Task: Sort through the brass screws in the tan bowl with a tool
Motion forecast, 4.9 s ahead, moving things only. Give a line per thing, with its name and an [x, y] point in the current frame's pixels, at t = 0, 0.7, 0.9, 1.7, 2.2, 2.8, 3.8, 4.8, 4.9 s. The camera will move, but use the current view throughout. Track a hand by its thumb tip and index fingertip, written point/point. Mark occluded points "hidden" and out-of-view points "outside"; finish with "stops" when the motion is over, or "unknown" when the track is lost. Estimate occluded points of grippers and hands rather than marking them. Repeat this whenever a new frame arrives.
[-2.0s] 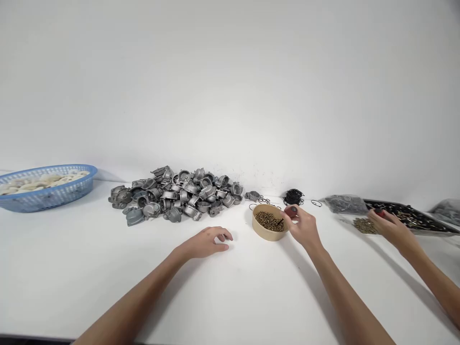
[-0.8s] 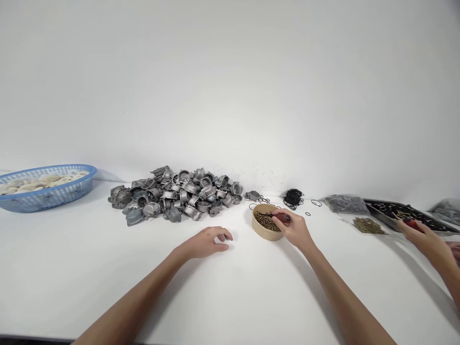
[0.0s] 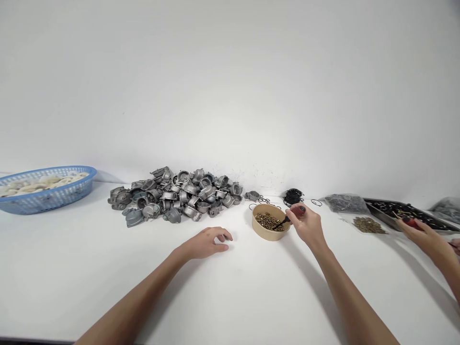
red-handled tool with black shaft: [289, 218] [280, 214] [280, 216] [282, 214] [285, 217] [282, 214] stops
right hand: [286, 210]/[290, 213] [279, 213]/[281, 212] stops

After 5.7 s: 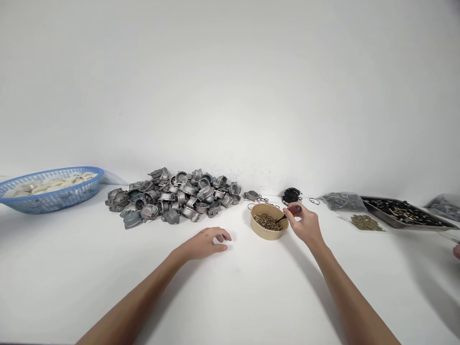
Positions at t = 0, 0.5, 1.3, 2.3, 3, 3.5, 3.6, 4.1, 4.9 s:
red-handled tool with black shaft: [287, 214] [279, 216] [280, 213] [289, 213] [281, 217] [289, 213] [287, 213] [275, 214] [279, 213]
right hand: [284, 208]/[288, 210] [278, 212]/[279, 213] [279, 211]/[281, 210] [286, 206]/[290, 209] [281, 211]/[282, 212] [287, 207]/[291, 209] [284, 208]/[287, 210] [275, 213]/[276, 212] [279, 211]/[280, 211]

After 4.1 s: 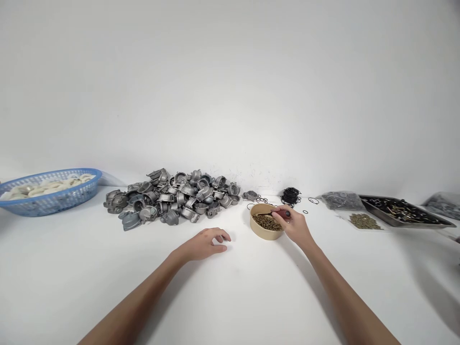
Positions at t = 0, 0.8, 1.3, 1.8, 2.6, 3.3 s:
red-handled tool with black shaft: [274, 214] [277, 213] [283, 210] [282, 211] [280, 213] [280, 216]
right hand: [274, 213]/[275, 212] [277, 211]/[279, 211] [283, 207]/[285, 207] [281, 207]/[284, 209] [280, 208]/[283, 210] [281, 214]/[284, 215]

